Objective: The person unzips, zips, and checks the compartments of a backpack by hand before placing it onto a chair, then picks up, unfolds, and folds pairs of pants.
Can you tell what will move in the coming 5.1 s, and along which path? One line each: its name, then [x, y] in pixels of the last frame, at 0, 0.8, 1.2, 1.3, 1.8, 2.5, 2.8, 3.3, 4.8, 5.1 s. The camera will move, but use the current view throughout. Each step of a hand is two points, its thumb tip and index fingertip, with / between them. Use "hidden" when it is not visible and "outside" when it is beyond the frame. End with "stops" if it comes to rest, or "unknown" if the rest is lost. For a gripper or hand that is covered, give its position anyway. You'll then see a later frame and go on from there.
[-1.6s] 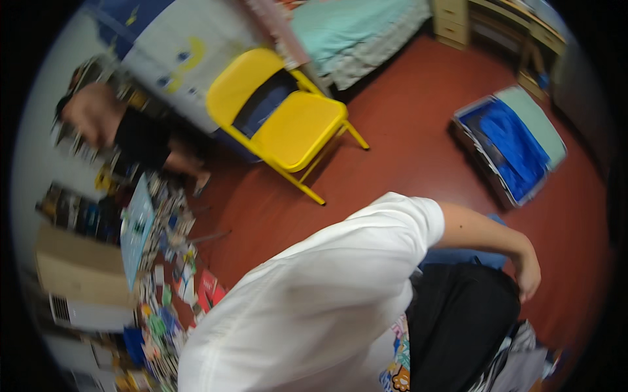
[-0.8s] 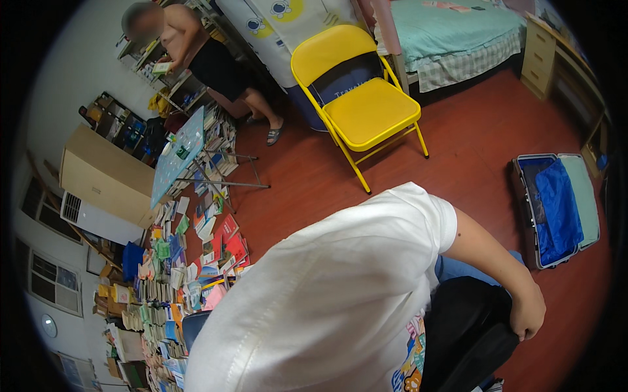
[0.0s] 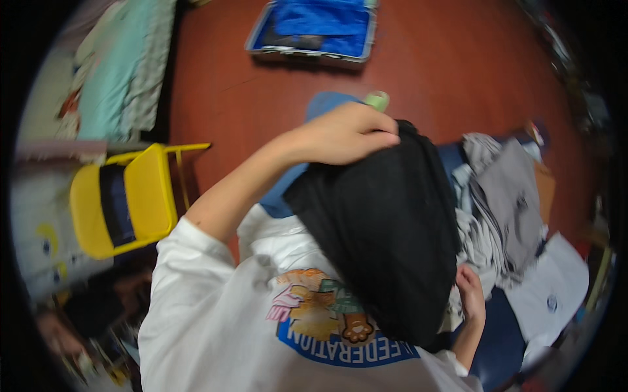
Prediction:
black backpack: [383, 225] [377, 225] [393, 215] [395, 217] [365, 219] [362, 209] [379, 209] [392, 217] [400, 234] [395, 227]
left hand: [398, 142]/[388, 146] [382, 135]/[374, 135] [350, 175]/[339, 170] [353, 178]/[338, 180] [349, 178]/[331, 181] [357, 157]/[330, 163] [364, 161]/[341, 157] [368, 134]/[342, 137] [351, 280]/[368, 278] [345, 277]/[358, 277]
right hand: [456, 275]/[454, 281] [404, 149]/[393, 137] [424, 127]/[417, 129] [422, 125]/[417, 127] [374, 195]/[390, 184] [359, 194]/[366, 192] [359, 215]/[369, 216] [394, 312]/[403, 314] [439, 292]/[439, 300] [448, 266]/[446, 270]

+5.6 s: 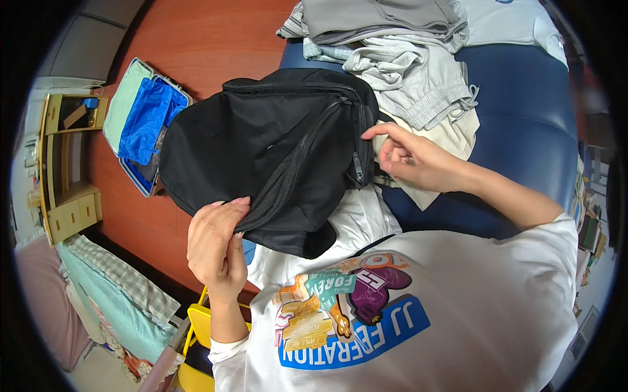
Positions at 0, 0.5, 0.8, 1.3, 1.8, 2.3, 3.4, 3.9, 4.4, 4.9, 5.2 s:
black backpack: [273, 157] [269, 161] [266, 163] [234, 204] [234, 202] [247, 185] [269, 168] [263, 169] [282, 154] [275, 145] [264, 146]
left hand: [237, 228]/[243, 210] [201, 222]/[165, 204] [204, 209]/[197, 194] [151, 237]/[155, 224] [156, 209]/[150, 187] [165, 172]/[175, 165] [201, 178]/[183, 185] [188, 132]/[196, 137] [211, 132]/[200, 138] [305, 234]/[293, 187] [205, 232]/[209, 203]
right hand: [387, 165]/[371, 143] [380, 192]/[368, 181] [382, 192]/[363, 170] [352, 259]/[299, 243] [306, 272]/[273, 233] [309, 243]/[300, 215] [332, 199]/[350, 180] [341, 119]/[329, 118] [315, 189]/[322, 210] [390, 93]/[388, 101] [389, 72]/[379, 79]

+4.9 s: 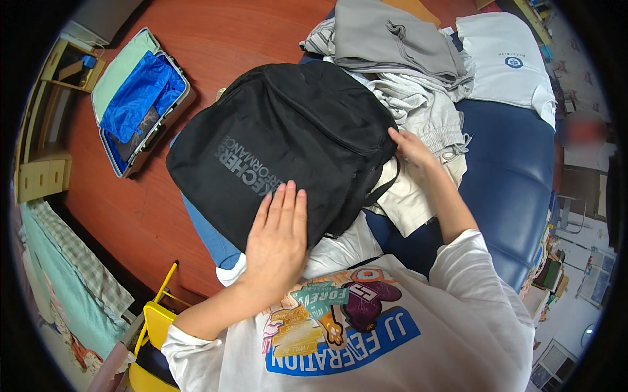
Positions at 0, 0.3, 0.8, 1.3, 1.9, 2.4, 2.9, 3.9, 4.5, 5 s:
black backpack: [283, 152] [282, 150] [258, 174] [225, 196] [197, 213] [200, 194] [200, 202] [198, 207] [213, 198] [210, 195]
left hand: [304, 245]/[306, 196] [206, 225]/[220, 195] [131, 242]/[125, 225] [161, 304]/[161, 299] [202, 242]/[170, 242] [197, 184]/[199, 181] [188, 178]/[197, 174] [259, 204]/[248, 197] [193, 189]/[184, 191] [154, 199]/[144, 202]
right hand: [395, 127]/[390, 134] [404, 109]/[391, 113] [375, 129]/[357, 135] [313, 75]/[296, 89] [205, 127]/[208, 137] [222, 163]/[208, 140] [240, 144]/[228, 120] [193, 166]/[172, 154] [190, 107]/[203, 103] [208, 124]/[196, 109]

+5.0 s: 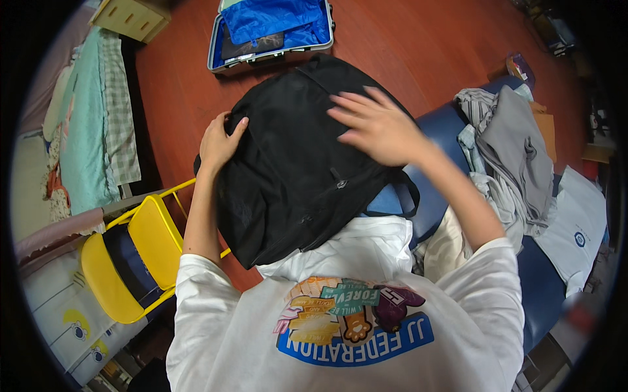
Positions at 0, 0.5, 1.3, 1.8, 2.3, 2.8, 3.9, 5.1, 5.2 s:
black backpack: [299, 159] [315, 151] [358, 158] [376, 205] [369, 210] [355, 205] [342, 165] [349, 141] [350, 141]
left hand: [246, 122]/[229, 115] [247, 119]/[222, 111] [239, 258]/[238, 217] [281, 274]/[323, 276] [275, 269]/[315, 267] [270, 266]/[305, 258] [413, 68]/[415, 60] [424, 72]/[420, 59] [423, 75]/[419, 62]
right hand: [365, 109]/[363, 86] [362, 71]/[375, 73] [506, 150]/[492, 112] [498, 139]/[496, 141] [455, 127]/[454, 110] [463, 122]/[472, 114] [450, 57]/[456, 64] [463, 93]/[469, 95] [464, 93]/[469, 95]

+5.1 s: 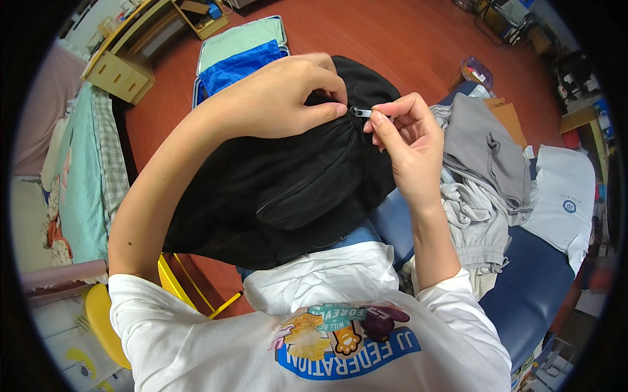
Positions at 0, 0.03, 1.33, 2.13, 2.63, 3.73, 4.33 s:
black backpack: [289, 176] [290, 177] [287, 161] [303, 183] [288, 184] [307, 193] [307, 200]
left hand: [335, 111]/[334, 101] [336, 112]/[334, 103] [265, 79]/[265, 85] [335, 171]/[327, 166] [340, 213]/[328, 207] [327, 265]/[341, 242] [323, 261]/[332, 245]
right hand: [371, 115]/[376, 115] [371, 115]/[377, 115] [369, 203]/[371, 199] [382, 241]/[383, 231] [398, 173]/[402, 166] [422, 185]/[423, 191] [425, 184]/[426, 181]

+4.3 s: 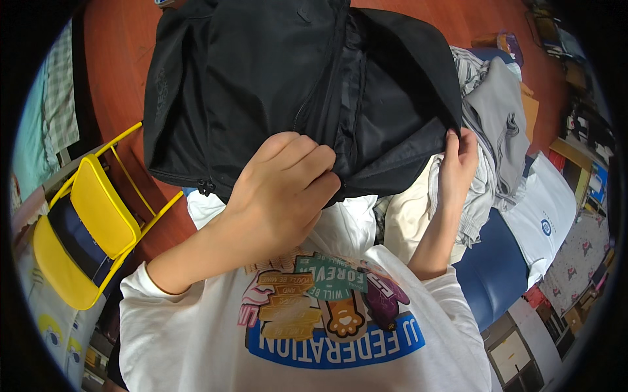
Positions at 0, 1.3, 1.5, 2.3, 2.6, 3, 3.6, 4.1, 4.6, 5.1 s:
black backpack: [294, 100] [271, 108] [266, 110] [254, 115] [254, 117] [242, 124] [245, 105] [262, 95] [282, 86] [290, 86]
left hand: [308, 202]/[329, 185] [323, 212]/[313, 205] [324, 216]/[316, 217] [309, 199]/[325, 208] [313, 198]/[319, 202] [306, 203]/[305, 219] [329, 181]/[313, 189] [327, 189]/[311, 201] [326, 205]/[317, 212] [355, 10]/outside
right hand: [450, 132]/[451, 129] [339, 221]/[339, 212] [336, 223]/[335, 214] [325, 226]/[324, 220] [332, 220]/[329, 221] [342, 158]/[350, 164] [335, 167]/[345, 170] [351, 61]/[367, 57] outside outside

